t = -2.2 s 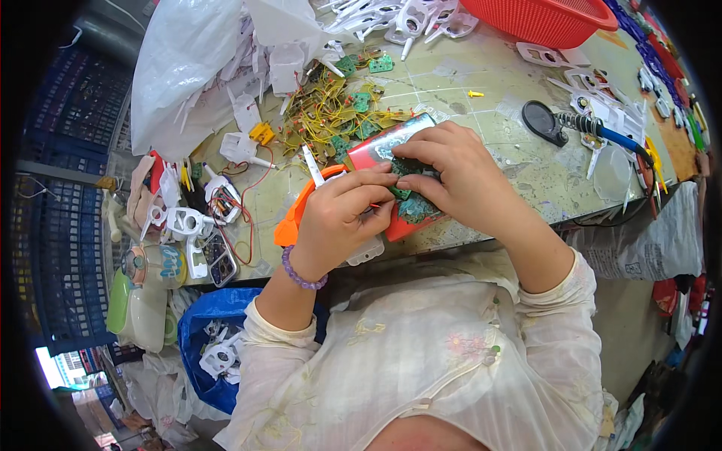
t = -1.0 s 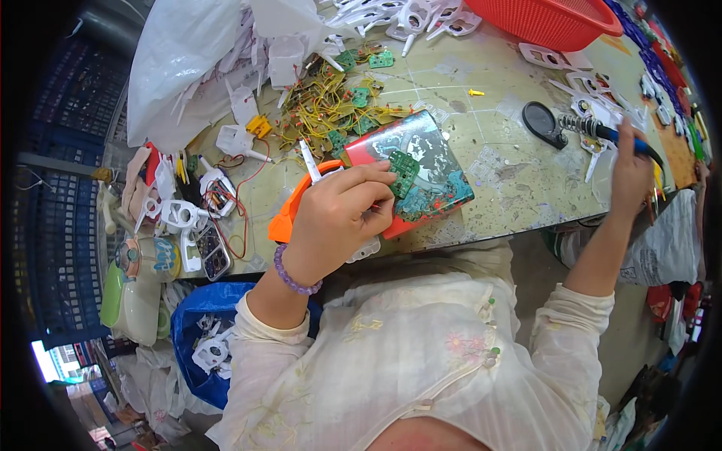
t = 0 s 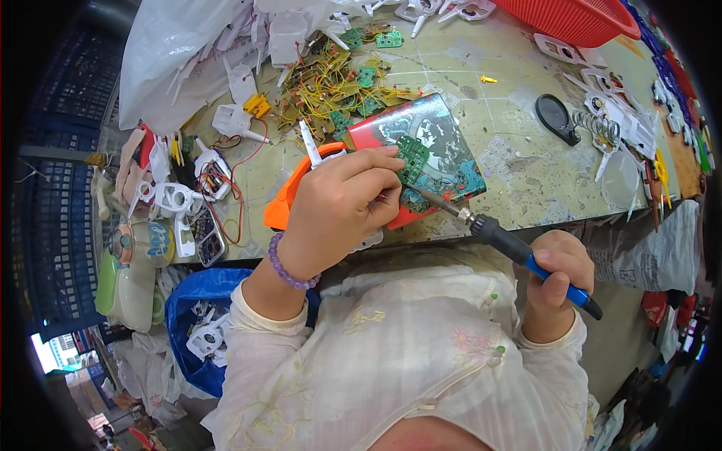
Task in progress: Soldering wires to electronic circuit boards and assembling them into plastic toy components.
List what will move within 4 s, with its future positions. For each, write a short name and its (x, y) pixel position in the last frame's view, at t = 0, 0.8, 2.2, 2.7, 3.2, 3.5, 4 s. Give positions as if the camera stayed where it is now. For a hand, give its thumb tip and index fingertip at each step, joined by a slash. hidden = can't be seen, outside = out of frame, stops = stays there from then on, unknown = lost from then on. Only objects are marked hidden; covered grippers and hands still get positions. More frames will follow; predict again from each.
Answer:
blue and black soldering iron: (507, 242) (497, 254) (499, 250) (493, 264) (528, 228) (521, 187) (425, 112)
left hand: (388, 185)/(389, 179) (390, 186)/(390, 180) (391, 187)/(391, 180) (391, 187)/(391, 180) (390, 185)/(391, 179) (392, 187)/(390, 180) (394, 199)/(395, 180)
right hand: (548, 282)/(539, 254) (524, 305)/(526, 272) (537, 291)/(533, 261) (505, 309)/(512, 288) (538, 296)/(551, 259) (525, 272)/(552, 214) (431, 163)/(423, 139)

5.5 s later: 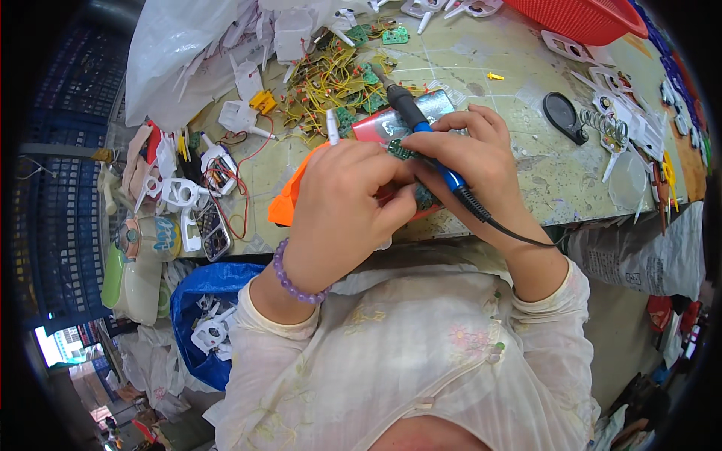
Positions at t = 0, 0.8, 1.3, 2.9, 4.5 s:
blue and black soldering iron: (413, 116) (418, 112) (426, 109) (526, 223) (527, 219)
green circuit board with yellow wires: (399, 151) (401, 155) (405, 161) (414, 158) hidden
left hand: (396, 191)/(396, 183) (389, 191)/(392, 181) (388, 200)/(391, 188) (401, 176)/(392, 168) unknown
right hand: (420, 164)/(414, 145) (419, 163)/(412, 146) (422, 167)/(420, 131) (575, 253)/(559, 232) (533, 266)/(537, 243)

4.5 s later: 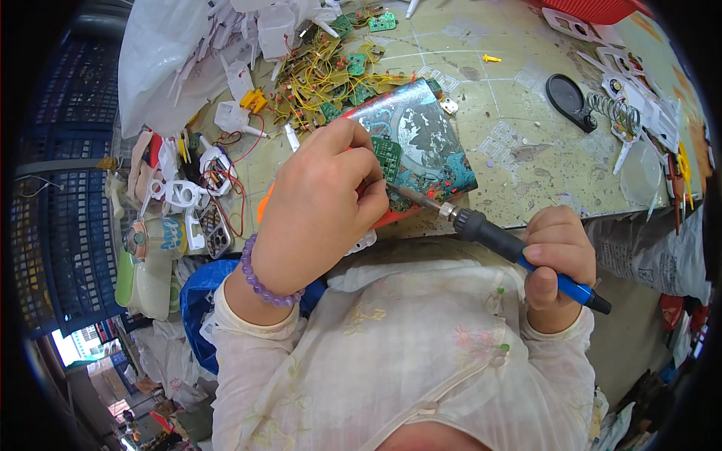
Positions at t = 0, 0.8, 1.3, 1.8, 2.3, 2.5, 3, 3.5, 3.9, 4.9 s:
blue and black soldering iron: (495, 238) (498, 244) (505, 243) (504, 242) (516, 245) (524, 243) (683, 221) (647, 125) (634, 125) (634, 125)
green circuit board with yellow wires: hidden (386, 158) (385, 159) (384, 160) (384, 161) (384, 162) (372, 164) (381, 163) stops
right hand: (521, 276)/(528, 251) (512, 276)/(523, 257) (528, 269)/(533, 254) (528, 270)/(533, 252) (539, 269)/(542, 253) (551, 269)/(552, 251) (700, 261)/(693, 244) (654, 107)/(649, 115) (451, 169)/(440, 149) (393, 169)/(390, 123)

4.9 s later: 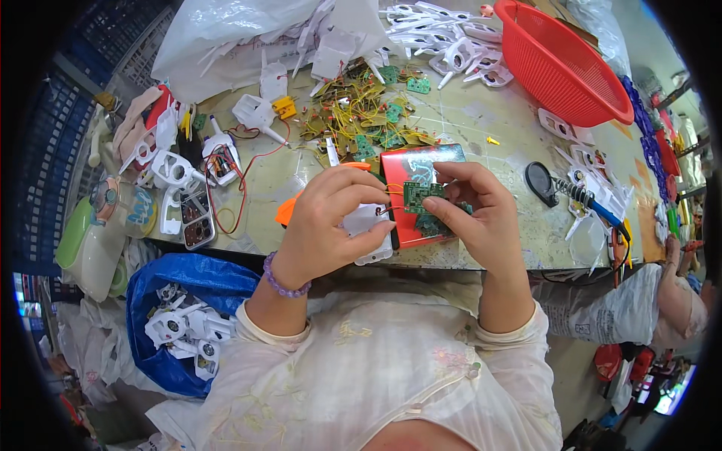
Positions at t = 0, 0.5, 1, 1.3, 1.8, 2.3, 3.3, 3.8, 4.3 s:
green circuit board with yellow wires: (423, 197) (398, 208) (353, 189) (351, 177) hidden hidden hidden hidden hidden
white toy front shell with speaker: hidden hidden hidden hidden hidden (457, 66) (416, 196) (436, 188) (413, 197)
left hand: (383, 223)/(381, 210) (389, 224)/(402, 179) (371, 220)/(351, 163) (369, 200)/(340, 149) (378, 184)/(380, 175) (362, 192)/(362, 183) (389, 200)/(391, 190) (341, 170)/(338, 156) (387, 211)/(389, 202)
right hand: (428, 204)/(436, 169) (398, 225)/(416, 171) (409, 206)/(405, 176) (429, 196)/(428, 183) (420, 149)/(425, 144) (453, 90)/(448, 83) (445, 124)/(425, 104) (403, 281)/(398, 270) (438, 246)/(439, 223)

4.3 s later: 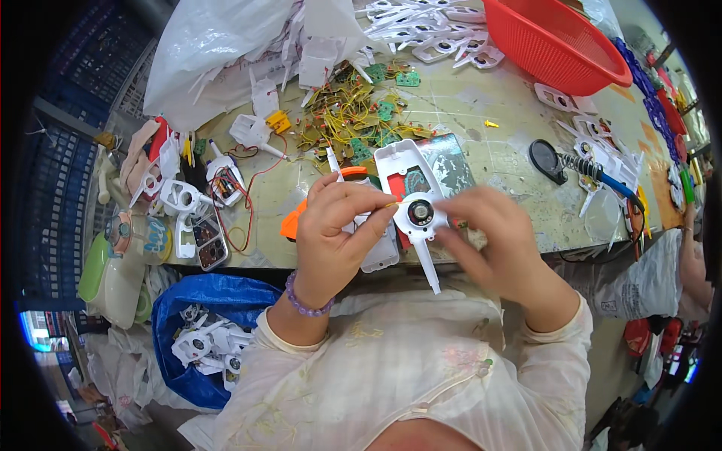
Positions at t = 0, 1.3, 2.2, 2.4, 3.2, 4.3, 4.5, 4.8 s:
blue and black soldering iron: (598, 175) (621, 180) (518, 268) (517, 266) (552, 250) (543, 248) (534, 253) (528, 259)
left hand: (385, 212)/(386, 203) (408, 227)/(403, 223) (409, 228)/(404, 225) (410, 232)/(407, 225) (411, 228)/(406, 225) (405, 228)/(403, 225) (416, 231)/(410, 234) (417, 229)/(411, 232)
right hand: (440, 241)/(437, 218) (635, 180)/(630, 181) (541, 288)/(540, 270) (538, 284)/(539, 268) (582, 278)/(575, 258) (575, 272)/(567, 253) (569, 280)/(560, 257) (562, 281)/(553, 263)

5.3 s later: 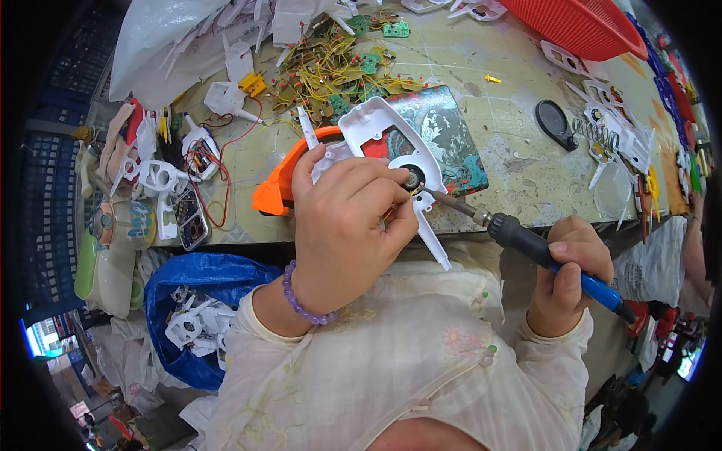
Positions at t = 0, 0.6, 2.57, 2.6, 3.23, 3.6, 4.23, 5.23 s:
blue and black soldering iron: (527, 242) (521, 239) hidden hidden (597, 197) stops
white toy back shell with antenna: (333, 159) (333, 159) (333, 159) (333, 159) (347, 188) (278, 250) (190, 353) hidden
white toy front shell with speaker: (393, 152) (392, 153) (378, 182) (382, 176) (373, 179) (317, 217) (189, 358) hidden
blue woven bag: (201, 319) (201, 319) (201, 319) (201, 319) (201, 319) (201, 319) (220, 324) (188, 338)
left hand: (400, 200)/(393, 204) (402, 202)/(394, 206) (305, 179)/(310, 174) (307, 179)/(313, 174) (295, 172)/(289, 152) (288, 218)/(284, 143) (194, 345)/(192, 332) (164, 280)/(179, 289)
right hand: (562, 270)/(556, 248) (563, 268)/(561, 247) (304, 107)/(311, 87) (305, 108)/(314, 93) (300, 125)/(301, 106) (239, 129)/(249, 119) (273, 291)/(286, 275) (199, 284)/(227, 288)

